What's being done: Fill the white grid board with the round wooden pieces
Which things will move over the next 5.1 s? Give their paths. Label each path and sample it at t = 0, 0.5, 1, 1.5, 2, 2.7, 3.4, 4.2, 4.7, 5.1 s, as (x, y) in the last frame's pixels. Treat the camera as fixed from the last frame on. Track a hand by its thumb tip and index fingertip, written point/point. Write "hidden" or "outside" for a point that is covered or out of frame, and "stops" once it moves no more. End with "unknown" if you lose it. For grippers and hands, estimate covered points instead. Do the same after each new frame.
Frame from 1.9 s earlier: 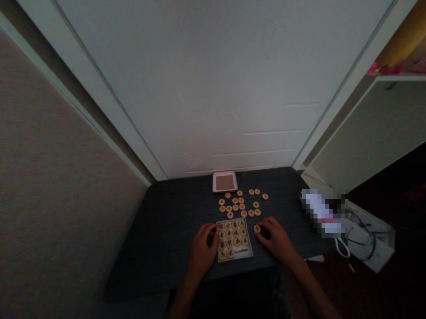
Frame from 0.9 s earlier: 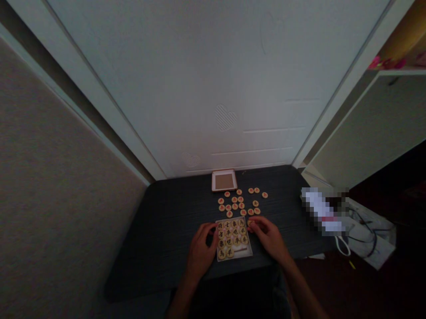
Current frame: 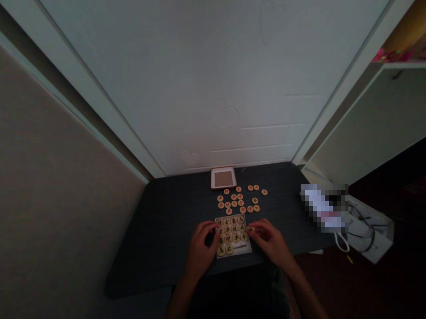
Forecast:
round wooden piece with dark character: (251, 229) (241, 238) (236, 235) (236, 236) (239, 242) hidden hidden hidden (235, 249) (236, 249)
left hand: (219, 232)/(220, 227) (242, 245)/(244, 236) (237, 239)/(239, 233) (238, 240)/(242, 236) (240, 244)/(244, 242) (242, 247)/(247, 247) (218, 232)/(222, 230) (216, 234)/(219, 232) stops
right hand: (251, 234)/(249, 229) (244, 240)/(241, 237) (248, 236)/(244, 235) (249, 232)/(246, 233) (249, 233)/(247, 233) (250, 233)/(246, 233) (242, 247)/(238, 245) (238, 247)/(236, 249) (242, 253)/(235, 247) (242, 268)/(233, 254)

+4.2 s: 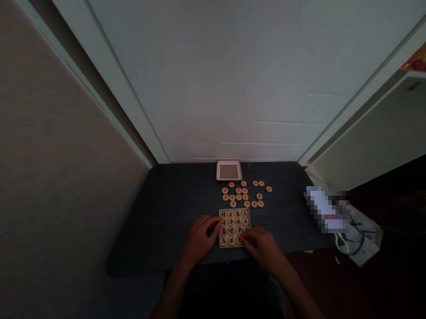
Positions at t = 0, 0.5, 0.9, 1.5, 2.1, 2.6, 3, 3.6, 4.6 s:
round wooden piece with dark character: (260, 196) (260, 196) (260, 196) (259, 196) (259, 195) (256, 207) (250, 218) (247, 220) (248, 222)
left hand: (221, 225)/(224, 223) (221, 225)/(223, 223) (221, 225)/(223, 223) (220, 225)/(222, 222) (219, 224)/(222, 222) (218, 223)/(221, 221) (240, 225)/(242, 220) (247, 220)/(246, 218) (247, 227)/(252, 221)
right hand: (242, 239)/(240, 241) (247, 245)/(240, 239) (246, 259)/(238, 245) (261, 196)/(260, 194) (258, 195)/(258, 194) (257, 210)/(255, 204) (251, 225)/(250, 214) (249, 230)/(248, 219) (251, 226)/(248, 224)

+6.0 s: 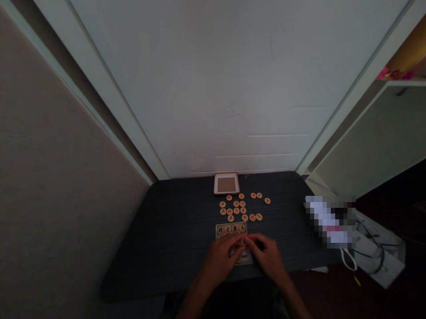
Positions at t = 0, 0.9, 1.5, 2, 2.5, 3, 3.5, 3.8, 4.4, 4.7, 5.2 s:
round wooden piece with dark character: (243, 243) (237, 241) (239, 239) (242, 244) (246, 252) (247, 254) stops
left hand: (244, 249)/(249, 237) (237, 245)/(236, 245) (241, 241)/(243, 237) (244, 248)/(245, 245) (246, 256)/(249, 252) (248, 255)/(250, 255) (246, 254)/(253, 257) (247, 256)/(251, 256) (220, 237)/(223, 234) (222, 251)/(220, 245) (225, 255)/(221, 246)
right hand: (247, 241)/(244, 242) (251, 237)/(247, 241) (249, 239)/(246, 237) (252, 235)/(248, 237) (253, 235)/(248, 237) (253, 235)/(248, 236) (253, 235)/(248, 237) (253, 235)/(249, 237) (252, 239)/(249, 234) (250, 254)/(246, 243) (249, 254)/(246, 238)

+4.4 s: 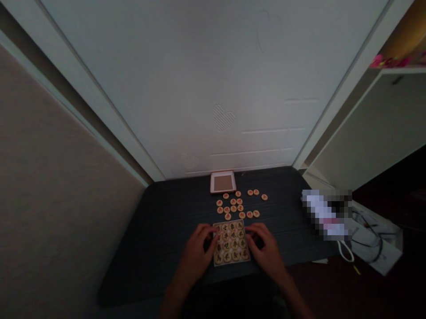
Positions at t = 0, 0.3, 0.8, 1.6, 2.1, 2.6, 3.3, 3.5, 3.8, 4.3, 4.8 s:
round wooden piece with red character: (226, 196) (226, 196) (226, 196) (226, 196) (226, 196) (226, 196) (225, 195) (225, 195) (225, 195) (224, 196) (219, 223)
left hand: (216, 237)/(219, 233) (219, 250)/(217, 243) (222, 254)/(218, 245) (215, 241)/(213, 226) (220, 241)/(222, 230) (215, 236)/(219, 225) (228, 197)/(228, 198) (228, 196)/(226, 199) (228, 195)/(226, 198) (225, 198)/(223, 195) (221, 226)/(223, 221)
right hand: (249, 236)/(245, 231) (247, 252)/(243, 241) (246, 251)/(243, 236) (247, 242)/(246, 229) (244, 235)/(239, 224) (247, 234)/(242, 226) (259, 227)/(253, 227) (259, 226)/(253, 227) (259, 226)/(253, 226) (258, 226)/(252, 226) (254, 228)/(249, 231)

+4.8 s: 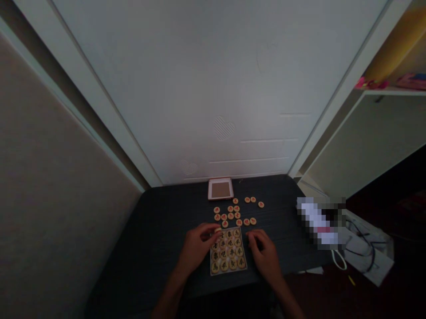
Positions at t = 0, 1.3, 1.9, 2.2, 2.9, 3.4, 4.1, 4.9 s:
round wooden piece with red character: (218, 230) (243, 230) (244, 228) (244, 231) (235, 231) (221, 236) (215, 237) (213, 237)
left hand: (220, 233)/(221, 229) (210, 236)/(212, 230) (212, 244)/(214, 233) (211, 243)/(214, 233) (211, 243)/(214, 234) stops
right hand: (251, 236)/(247, 239) (243, 235)/(242, 225) (244, 233)/(243, 224) (243, 234)/(242, 229) (231, 235)/(233, 233) (219, 236)/(216, 235) (215, 235)/(212, 237) (218, 244)/(211, 240)

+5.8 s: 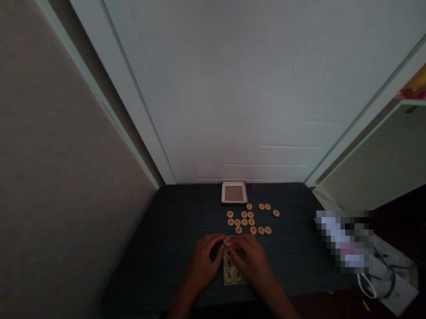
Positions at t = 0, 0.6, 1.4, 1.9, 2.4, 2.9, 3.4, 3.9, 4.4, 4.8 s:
round wooden piece with red character: (249, 206) (249, 206) (249, 206) (253, 208) (259, 215) (272, 221) (273, 223) (276, 222) (269, 231) (256, 240)
left hand: (223, 247)/(227, 239) (221, 253)/(232, 249) (219, 252)/(230, 242) stops
right hand: (232, 250)/(228, 243) (244, 248)/(241, 249) (260, 216)/(248, 207) (265, 221)/(252, 208) (271, 228)/(258, 217) (285, 231)/(271, 223) (275, 228)/(271, 223) (278, 226)/(277, 219) (272, 233)/(266, 226) (256, 243)/(252, 234)

